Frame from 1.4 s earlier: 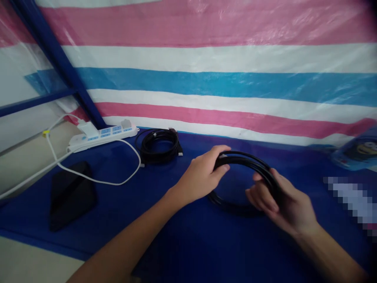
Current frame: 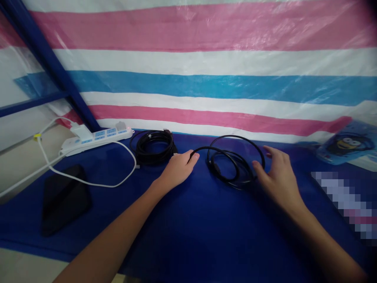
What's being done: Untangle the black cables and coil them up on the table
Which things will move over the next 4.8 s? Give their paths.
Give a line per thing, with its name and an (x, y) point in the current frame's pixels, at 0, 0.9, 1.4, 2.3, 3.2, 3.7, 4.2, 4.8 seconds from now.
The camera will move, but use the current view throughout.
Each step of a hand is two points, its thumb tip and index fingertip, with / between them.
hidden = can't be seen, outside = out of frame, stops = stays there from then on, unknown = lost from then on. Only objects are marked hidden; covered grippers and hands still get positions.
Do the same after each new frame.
black HDMI cable: (233, 161) (233, 164) (230, 162) (230, 164) (224, 174) (226, 176) (223, 176) (230, 182)
left hand: (202, 162)/(196, 161) (197, 163)/(190, 158) (197, 165)/(190, 160) (191, 147)/(193, 141) (189, 141)/(190, 139) (197, 145)/(200, 147) (193, 140)/(199, 154) (207, 165)/(206, 173)
right hand: (253, 161)/(259, 148) (247, 181)/(245, 182) (243, 187)/(238, 185) (240, 193)/(236, 189) (264, 161)/(266, 171) (307, 151)/(300, 162) (255, 161)/(256, 160) (271, 163)/(267, 156)

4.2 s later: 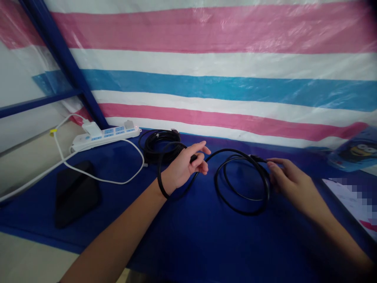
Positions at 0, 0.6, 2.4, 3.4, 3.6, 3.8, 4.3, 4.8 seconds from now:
black HDMI cable: (233, 178) (241, 184) (245, 76) (290, 122) (270, 137) (271, 141) (288, 110) (277, 150)
left hand: (204, 141)/(209, 154) (218, 166)/(216, 174) (200, 51)/(210, 63) (361, 32)/(290, 99) unknown
right hand: (266, 164)/(265, 163) (284, 166)/(277, 159) (255, 70)/(254, 44) (301, 90)/(305, 101) (281, 117)/(273, 130) (289, 111)/(273, 127) unknown

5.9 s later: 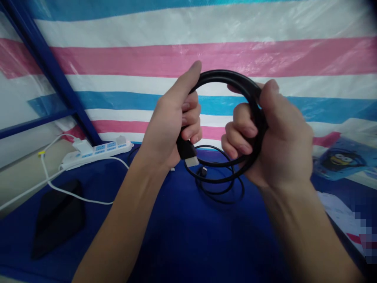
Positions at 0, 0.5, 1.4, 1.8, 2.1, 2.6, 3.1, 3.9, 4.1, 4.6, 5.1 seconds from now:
black HDMI cable: (219, 138) (219, 150) (232, 117) (200, 126) (222, 122) (230, 131) (228, 128) (218, 152) (218, 160) (224, 161) (222, 167)
left hand: (198, 63)/(181, 106) (217, 84)/(192, 119) (183, 68)/(173, 110) (166, 97)/(169, 120) (185, 100)/(182, 122) (216, 69)/(189, 114) (203, 68)/(196, 103) (219, 85)/(202, 130) (230, 102)/(213, 142) (243, 93)/(237, 131) (283, 104)/(276, 125)
right hand: (265, 76)/(230, 90) (250, 99)/(229, 115) (310, 69)/(233, 97) (179, 142)/(201, 109) (208, 122)/(225, 98) (231, 112)/(232, 94) (252, 91)/(237, 109) (217, 116)/(221, 129) (215, 129)/(218, 137) (215, 131)/(218, 119) (221, 138)/(216, 115)

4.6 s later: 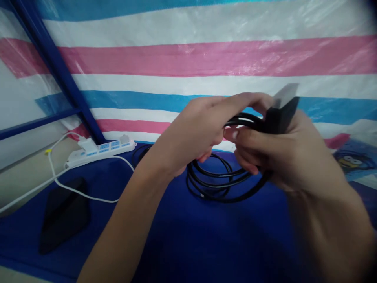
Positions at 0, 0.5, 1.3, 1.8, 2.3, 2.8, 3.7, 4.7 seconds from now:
black HDMI cable: (233, 161) (231, 167) (229, 156) (227, 165) (235, 146) (231, 157) (220, 164) (212, 119)
left hand: (257, 93)/(248, 131) (299, 104)/(291, 125) (228, 99)/(230, 117) (218, 147)/(223, 135) (230, 118)/(236, 103) (228, 126)/(245, 107) (222, 133)/(238, 128) (191, 95)/(177, 106)
right hand: (224, 131)/(226, 119) (229, 138)/(225, 115) (228, 126)/(223, 125) (228, 144)/(222, 150) (244, 115)/(242, 113) (233, 121)/(228, 119) (223, 136)/(216, 133) (221, 115)/(218, 98)

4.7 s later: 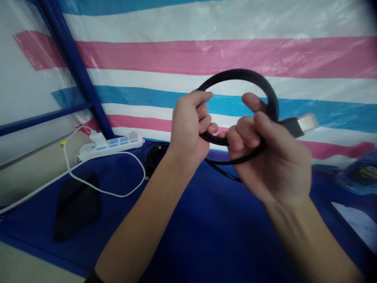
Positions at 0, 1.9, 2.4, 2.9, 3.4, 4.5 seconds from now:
black HDMI cable: (239, 119) (268, 128) (275, 123) (301, 137) (294, 145) (266, 138)
left hand: (215, 93)/(200, 104) (251, 108)/(251, 122) (263, 99)/(277, 107) unknown
right hand: (251, 116)/(248, 97) (261, 125)/(251, 115) (272, 114)/(268, 112) (294, 125)/(295, 139) (279, 133)/(281, 138) (266, 115)/(271, 134)

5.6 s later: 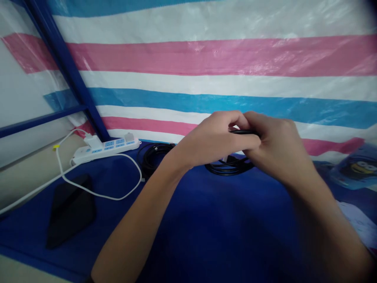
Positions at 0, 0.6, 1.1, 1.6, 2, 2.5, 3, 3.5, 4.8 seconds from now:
black HDMI cable: (234, 155) (253, 115) (238, 146) (250, 140) (233, 156) (248, 144) (239, 166) (252, 158) (246, 125)
left hand: (258, 143)/(255, 142) (260, 72)/(248, 87) (263, 136)/(269, 121) (290, 104)/(269, 105) (274, 132)/(265, 136) (287, 114)/(273, 111) (285, 144)/(280, 134) (282, 132)/(283, 119) (240, 113)/(238, 112)
right hand: (243, 138)/(244, 139) (258, 107)/(251, 107) (243, 137)/(233, 128) (249, 121)/(253, 125) (243, 138)/(230, 139) (252, 129)/(245, 129) (251, 144)/(248, 144) (251, 133)/(241, 122) (250, 116)/(243, 115)

